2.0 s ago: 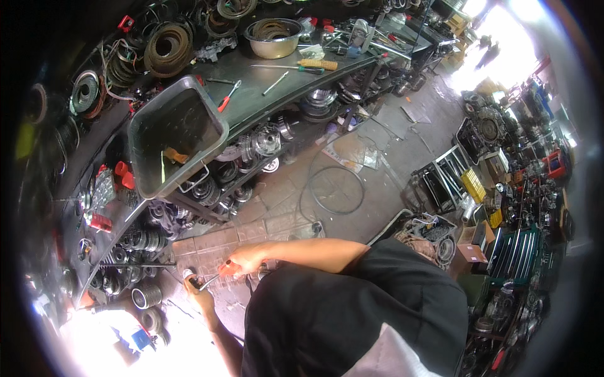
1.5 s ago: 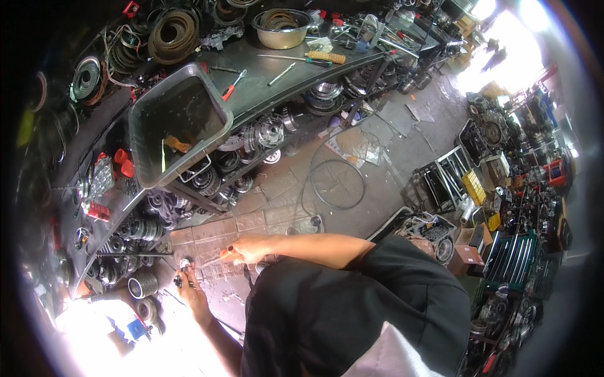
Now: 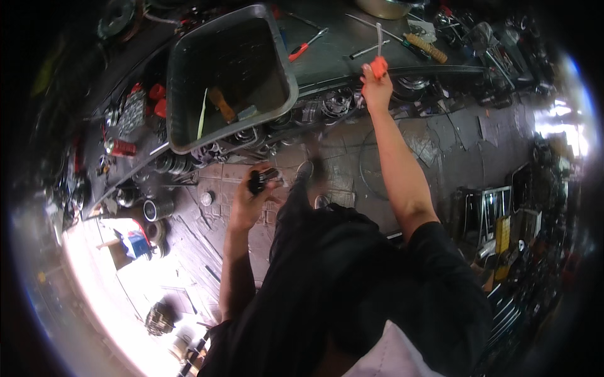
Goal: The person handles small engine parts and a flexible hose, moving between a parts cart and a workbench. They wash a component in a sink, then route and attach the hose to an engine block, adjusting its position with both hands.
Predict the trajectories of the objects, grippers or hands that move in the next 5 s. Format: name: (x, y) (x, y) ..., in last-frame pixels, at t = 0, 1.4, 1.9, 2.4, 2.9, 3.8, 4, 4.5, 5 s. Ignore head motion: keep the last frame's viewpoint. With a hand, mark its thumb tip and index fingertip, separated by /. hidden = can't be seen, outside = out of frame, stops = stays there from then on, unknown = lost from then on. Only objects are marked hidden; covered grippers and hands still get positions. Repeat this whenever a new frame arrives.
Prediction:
orange air blow gun: (378, 67) (363, 77) stops
small black and silver engine part: (263, 180) (461, 250) (474, 225) (449, 173) (456, 183) (434, 171) (437, 173) (437, 179) (429, 174)
thin metal pick tool: hidden hidden (461, 279) (447, 279) (446, 276) hidden hidden hidden hidden
left hand: (275, 184)/(270, 165) (439, 246)/(446, 242) (462, 225)/(463, 222) (442, 174)/(441, 166) (448, 185)/(448, 178) (428, 176)/(428, 163) (431, 177)/(430, 165) (433, 182)/(432, 170) (421, 176)/(423, 168)
right hand: (366, 68)/(369, 65) (454, 253)/(454, 250) (459, 284)/(458, 285) (448, 282)/(446, 283) (447, 276)/(444, 277) (444, 271)/(445, 270) (443, 271)/(444, 269) (445, 271)/(445, 271) (444, 250)/(442, 249)

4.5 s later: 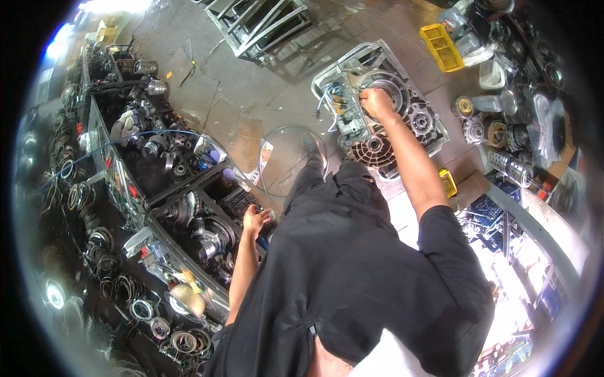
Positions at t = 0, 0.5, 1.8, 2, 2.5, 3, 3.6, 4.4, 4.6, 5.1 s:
small black and silver engine part: (261, 212) (264, 219) (198, 280) (201, 293) (208, 298) (214, 303) hidden hidden hidden hidden
thin metal pick tool: hidden hidden (252, 191) (251, 200) (240, 214) (246, 228) (297, 273) hidden hidden hidden
left hand: (267, 210)/(258, 204) (271, 220)/(263, 212) (202, 268)/(198, 271) (205, 284)/(205, 287) (216, 282)/(214, 285) (244, 291)/(241, 294) (332, 315)/(327, 315) (362, 344)/(360, 344) (359, 354)/(357, 354) (346, 348)/(345, 347)
right hand: (363, 100)/(363, 95) (333, 123)/(333, 125) (241, 190)/(244, 193) (241, 199)/(244, 201) (229, 213)/(235, 214) (236, 231)/(240, 231) (290, 276)/(292, 276) (319, 253)/(317, 250) (316, 274)/(317, 271) (349, 275)/(348, 273)

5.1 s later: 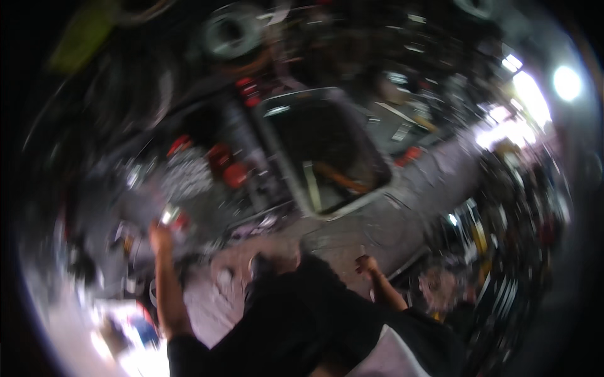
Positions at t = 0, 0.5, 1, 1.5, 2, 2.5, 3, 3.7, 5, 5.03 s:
thin metal pick tool: hidden hidden (347, 258) (400, 291) (406, 291) (369, 336) hidden hidden (453, 253) (453, 254)
left hand: (164, 229)/(160, 224) (141, 218)/(136, 215) (333, 256)/(337, 248) (395, 292)/(397, 288) (423, 271)/(427, 266) (435, 240)/(438, 235) (451, 242)/(452, 238) (435, 246)/(433, 245) (447, 257)/(446, 257) (448, 257)/(446, 257)
right hand: (356, 264)/(355, 262) (337, 297)/(335, 300) (354, 264)/(351, 259) (401, 296)/(400, 291) (408, 291)/(404, 290) (368, 337)/(365, 336) (421, 292)/(418, 292) (440, 267)/(439, 267) (451, 252)/(451, 253) (451, 253)/(450, 254)

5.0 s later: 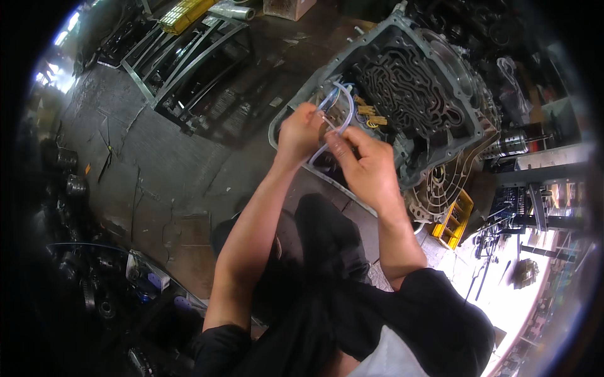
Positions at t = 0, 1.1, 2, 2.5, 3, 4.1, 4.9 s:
thin metal pick tool: (329, 123) hidden hidden hidden hidden (398, 146) (344, 158)
pale blue flexible hose with connector: (350, 107) (376, 114) (355, 122) (376, 124) (359, 119) (352, 127) (364, 126)
metal bracket with flat arm: (335, 116) (333, 144) (356, 140) (351, 137) (338, 141) (330, 143) (336, 154)
left hand: (319, 114)/(319, 116) (335, 111)/(339, 108) (346, 111)/(350, 105) (354, 115)/(359, 104) (363, 118)/(375, 115) (327, 124)/(327, 136) (320, 129)/(337, 134)
right hand: (334, 141)/(336, 136) (374, 125)/(378, 116) (328, 173)/(327, 162) (343, 179)/(351, 173) (344, 200)/(348, 181) (386, 156)/(379, 147) (345, 174)/(348, 154)

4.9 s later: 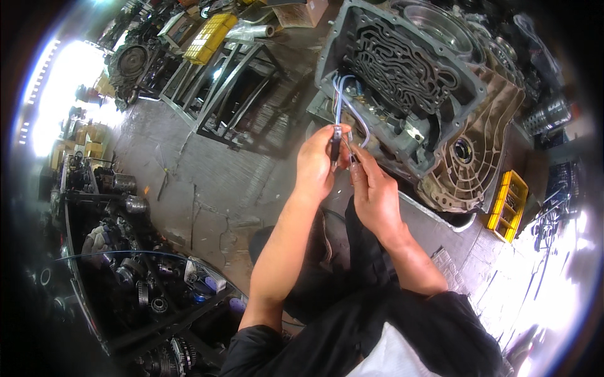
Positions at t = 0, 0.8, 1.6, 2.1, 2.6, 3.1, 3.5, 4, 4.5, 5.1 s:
thin metal pick tool: (351, 151) hidden hidden (356, 132) hidden hidden hidden hidden hidden hidden
pale blue flexible hose with connector: (357, 115) (362, 123) (361, 121) (351, 106) (345, 101) (348, 95) (344, 92) stops
left hand: (327, 127)/(345, 129) (324, 129)/(344, 134) (327, 135)/(342, 140) (332, 138)/(347, 148) (340, 141)/(346, 142) (341, 136)/(344, 144) (337, 131)/(332, 132) (333, 125)/(322, 121) (336, 125)/(322, 125) (340, 125)/(325, 120)
right hand: (355, 167)/(355, 146) (348, 167)/(339, 145) (343, 168)/(337, 148) (339, 135)/(341, 141) (341, 128)/(353, 133) (348, 117)/(353, 121) (343, 115)/(339, 127) (341, 112)/(337, 122) (342, 111)/(335, 120) (350, 109)/(343, 121)

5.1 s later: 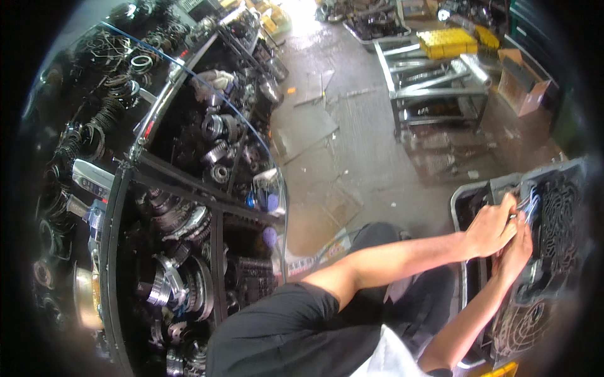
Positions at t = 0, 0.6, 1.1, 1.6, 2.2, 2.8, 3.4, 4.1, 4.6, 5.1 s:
thin metal pick tool: hidden (523, 206) (529, 221) (535, 228) (553, 237) (543, 261) (496, 261) (481, 247) (488, 258) (495, 270)
pale blue flexible hose with connector: (529, 203) (533, 202) (531, 204) (531, 202) (528, 212) (521, 232) (520, 231) (519, 229) (525, 221) (521, 199)
metal bracket with flat arm: hidden hidden hidden hidden hidden (503, 225) (503, 225) (478, 240) (478, 244) (483, 236)
left hand: (513, 221)/(509, 207) (520, 214)/(506, 216) (518, 224)/(513, 216) (521, 223)/(512, 221) (512, 218)/(505, 214) (498, 200)/(490, 207) (488, 236)/(493, 225) (477, 236)/(467, 230) (478, 230)/(469, 231) (490, 196)/(478, 211)
right hand: (523, 217)/(513, 219) (525, 215)/(515, 212) (523, 220)/(516, 213) (525, 224)/(520, 221) (541, 227)/(536, 228) (532, 257)/(538, 251) (485, 260)/(488, 258) (469, 253)/(472, 248) (465, 255)/(470, 256) (477, 267)/(495, 254)

